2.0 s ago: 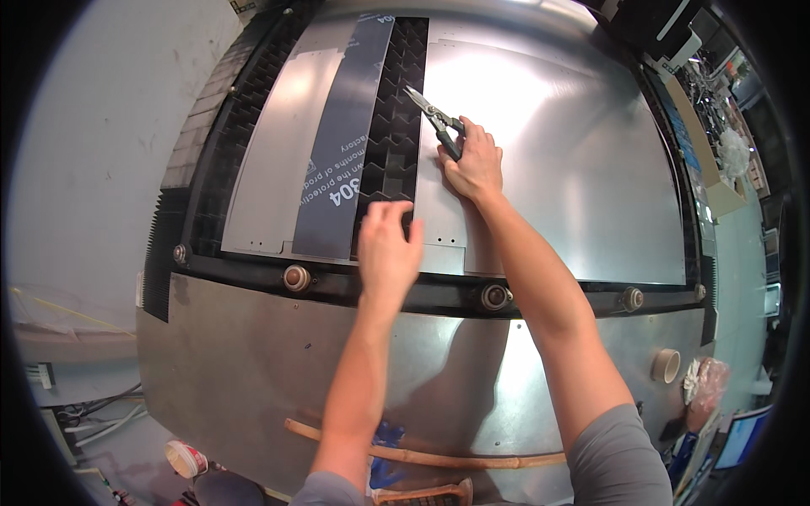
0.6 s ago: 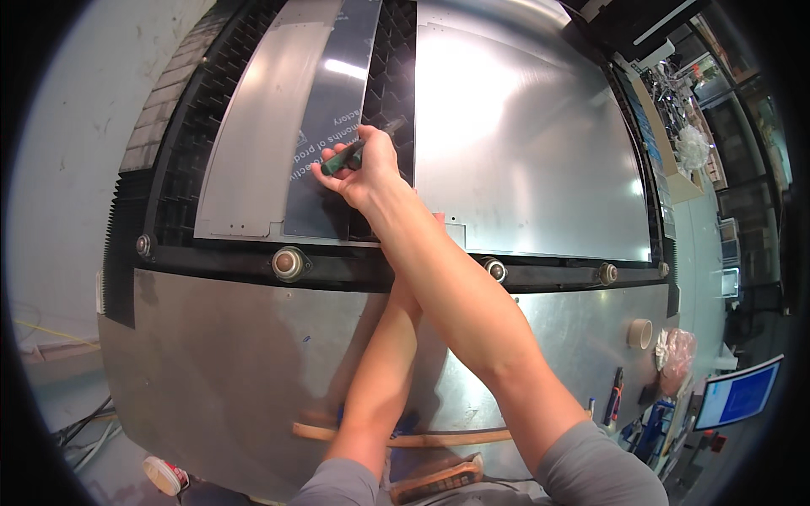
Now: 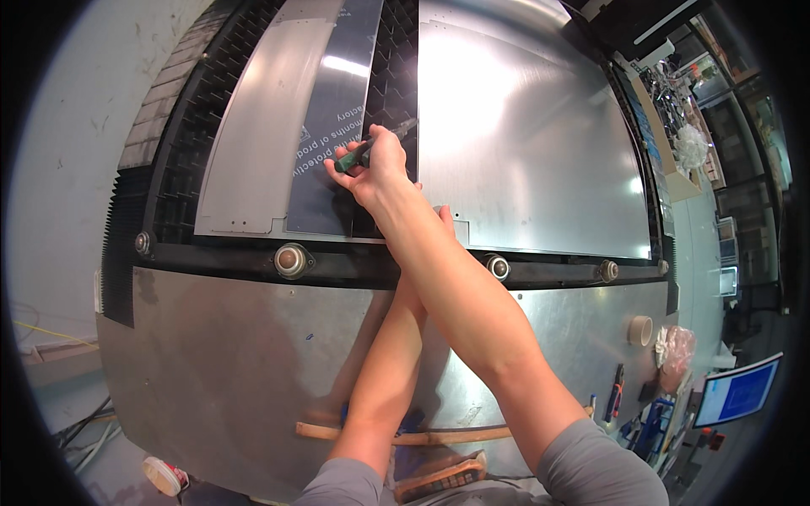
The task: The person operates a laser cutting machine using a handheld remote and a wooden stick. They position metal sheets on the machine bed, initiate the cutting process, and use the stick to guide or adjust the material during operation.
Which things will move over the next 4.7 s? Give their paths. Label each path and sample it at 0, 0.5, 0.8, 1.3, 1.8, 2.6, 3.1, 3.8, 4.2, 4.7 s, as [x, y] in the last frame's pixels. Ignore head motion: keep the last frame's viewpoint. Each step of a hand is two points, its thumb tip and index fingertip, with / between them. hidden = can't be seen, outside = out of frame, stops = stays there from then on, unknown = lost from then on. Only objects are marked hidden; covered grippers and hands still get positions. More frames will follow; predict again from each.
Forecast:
green-handled metal snips: [370, 147] [370, 148] [373, 144] [363, 136] [371, 71] [379, 53] [381, 53] [398, 45] [378, 51] [384, 52]
left hand: [447, 205]/[415, 182] [437, 203]/[412, 179] [435, 200]/[412, 179] [433, 203]/[412, 189] [438, 211]/[420, 201] [429, 228]/[422, 212] [429, 230]/[418, 214] [440, 225]/[422, 209] [434, 230]/[420, 213] [435, 231]/[420, 213]
right hand: [373, 128]/[360, 140] [372, 128]/[366, 137] [369, 130]/[367, 134] [345, 132]/[343, 137] [366, 57]/[358, 63] [377, 46]/[366, 47] [378, 48]/[373, 47] [372, 43]/[374, 43] stops

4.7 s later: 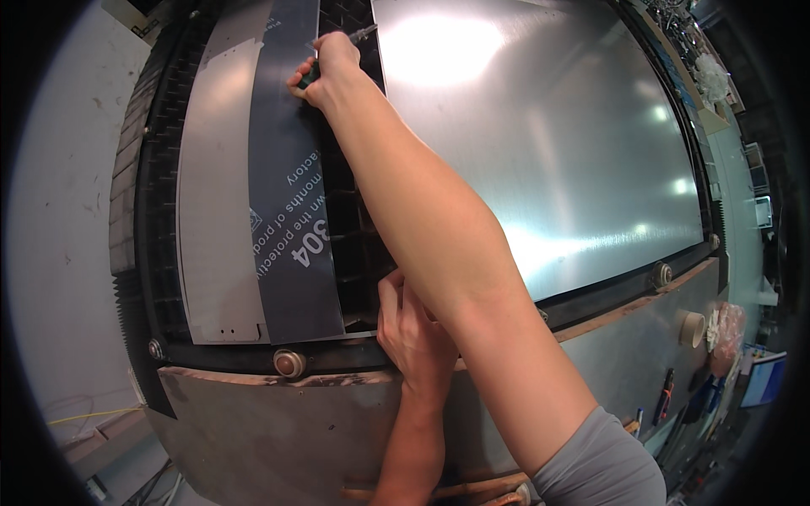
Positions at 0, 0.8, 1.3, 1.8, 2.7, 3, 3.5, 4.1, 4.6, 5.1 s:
green-handled metal snips: [333, 56] [352, 42] [326, 55] [483, 199] [580, 373] [580, 370] [582, 369] [581, 381] [606, 412] [608, 422]
narrow metal strip with film backing: [286, 163] [286, 163] [286, 163] [286, 163] [341, 117] [348, 115] [351, 128] [359, 100] stops
large steel sheet: [540, 135] [540, 135] [540, 135] [540, 135] [540, 135] [540, 135] [540, 135] [540, 135] [587, 128] [588, 120]
left hand: [447, 289]/[424, 272] [446, 290]/[420, 272] [449, 288]/[427, 271] [330, 282]/[305, 271] [386, 286]/[372, 266] [415, 272]/[399, 250] [416, 267]/[391, 239] [471, 256]/[450, 225] [512, 257]/[511, 217] [533, 249]/[538, 243]
right hand: [317, 47]/[317, 50] [324, 59]/[320, 55] [299, 52]/[301, 53] [456, 244]/[457, 189] [574, 376]/[597, 349] [574, 372]/[598, 346] [573, 372]/[597, 345] [559, 366]/[584, 338] [548, 382]/[573, 340] [630, 215]/[609, 213]

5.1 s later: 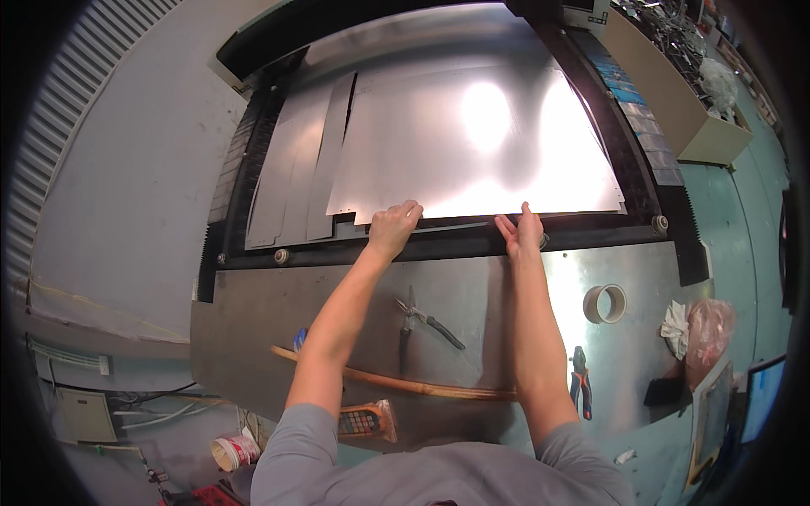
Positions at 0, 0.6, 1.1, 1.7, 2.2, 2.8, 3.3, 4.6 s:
large steel sheet: [464, 138] [473, 141] [478, 151] [478, 147] [473, 151] [472, 139] [469, 145] [474, 139]
bamboo stick: [399, 385] [399, 385] [399, 385] [399, 385] [399, 385] [399, 385] [399, 385] [445, 307]
left hand: [412, 216]/[414, 212] [396, 212]/[408, 215] [390, 211]/[397, 207] [387, 213]/[394, 208] [391, 219]/[399, 219] [404, 219]/[408, 223] [405, 222]/[409, 227] [380, 432]/[384, 410]
right hand: [524, 202]/[521, 208] [527, 203]/[518, 201] [569, 209]/[565, 210] [583, 201]/[577, 200] [577, 202]/[572, 207] [585, 205]/[581, 207] [587, 213]/[583, 214] [494, 426]/[497, 420]

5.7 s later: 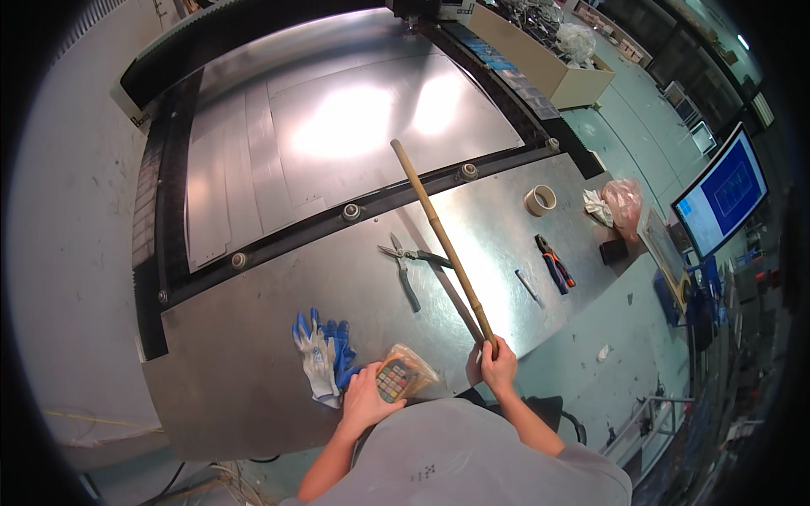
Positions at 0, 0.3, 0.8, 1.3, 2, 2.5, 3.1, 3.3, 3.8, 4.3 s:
bamboo stick: [443, 240] [437, 242] [408, 210] [375, 256] [437, 238] [444, 233] [440, 251] [431, 257] [349, 221] [306, 154]
orange remote in plastic wrap: [397, 378] [350, 371] [288, 378] [292, 373] [453, 355] [458, 373] [450, 374] [424, 370] [394, 361] [394, 365]
left hand: [403, 404]/[380, 365] [364, 379]/[347, 351] [259, 376]/[275, 363] [262, 377]/[276, 355] [442, 343]/[449, 338] [449, 369]/[450, 362] [429, 377]/[428, 371] [405, 369]/[401, 366] [374, 363]/[366, 359] [374, 375]/[372, 374]
right hand: [487, 344]/[490, 338] [486, 344]/[489, 338] [460, 332]/[461, 315] [440, 357]/[443, 351] [533, 317]/[527, 312] [537, 305]/[531, 301] [527, 310]/[519, 298] [516, 308]/[507, 293] [423, 273]/[416, 251] [351, 191]/[353, 173]

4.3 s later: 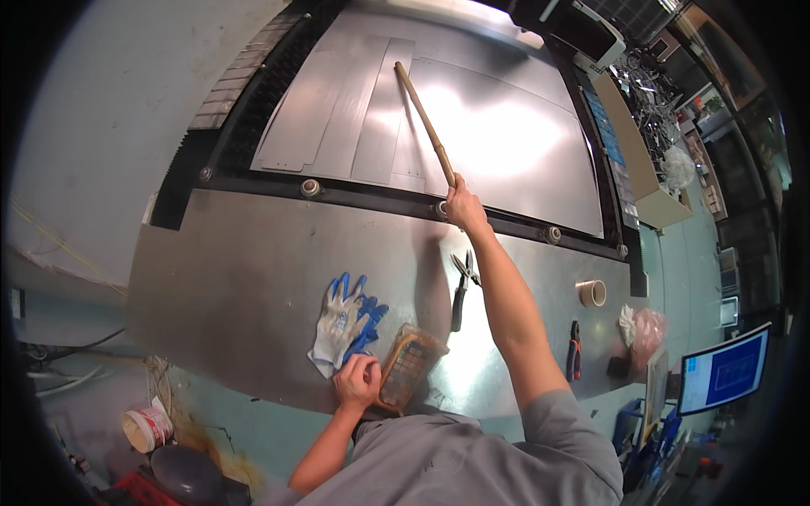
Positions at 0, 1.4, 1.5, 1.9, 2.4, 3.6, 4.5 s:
bamboo stick: [429, 130] [433, 78] [433, 78] [429, 75] [427, 84] [376, 229] [422, 214]
left hand: [376, 365]/[375, 363] [386, 383]/[382, 378] [385, 384]/[381, 378] [386, 382]/[381, 377] [385, 380]/[380, 375] [387, 337]/[385, 336] [381, 187]/[363, 175]
right hand: [449, 189]/[458, 174] [453, 103]/[456, 101] [453, 103]/[456, 101] [446, 99]/[450, 96] [441, 111]/[447, 111] [447, 338]/[451, 323] [452, 341]/[459, 327]

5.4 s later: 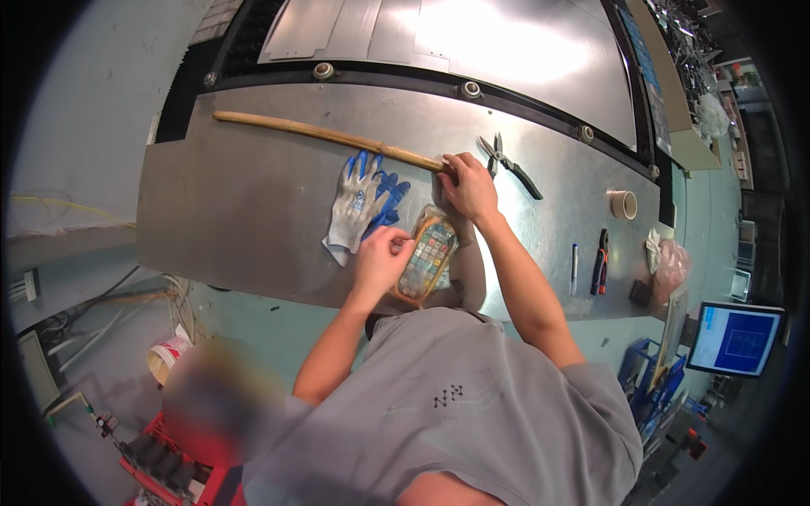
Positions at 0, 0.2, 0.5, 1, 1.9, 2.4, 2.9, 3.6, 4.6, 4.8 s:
green-handled metal snips: [502, 162] [502, 162] [497, 163] [509, 199] [510, 198] [510, 197] [508, 185] [174, 253] [129, 170] [137, 142]
left hand: [410, 241]/[407, 238] [428, 241]/[411, 238] [429, 240]/[407, 233] [423, 235]/[401, 225] [419, 231]/[399, 219] [422, 231]/[401, 221] [348, 312]/[345, 309] [187, 381]/[191, 380] [122, 239]/[123, 244] [123, 172]/[123, 176]
right hand: [444, 177]/[446, 158] [475, 188]/[494, 163] [486, 200]/[526, 170] [496, 228]/[528, 206] [488, 219]/[526, 205] [489, 217]/[528, 204] [499, 194]/[497, 193] [185, 267]/[188, 253] [138, 186]/[141, 184] [139, 157]/[142, 157]

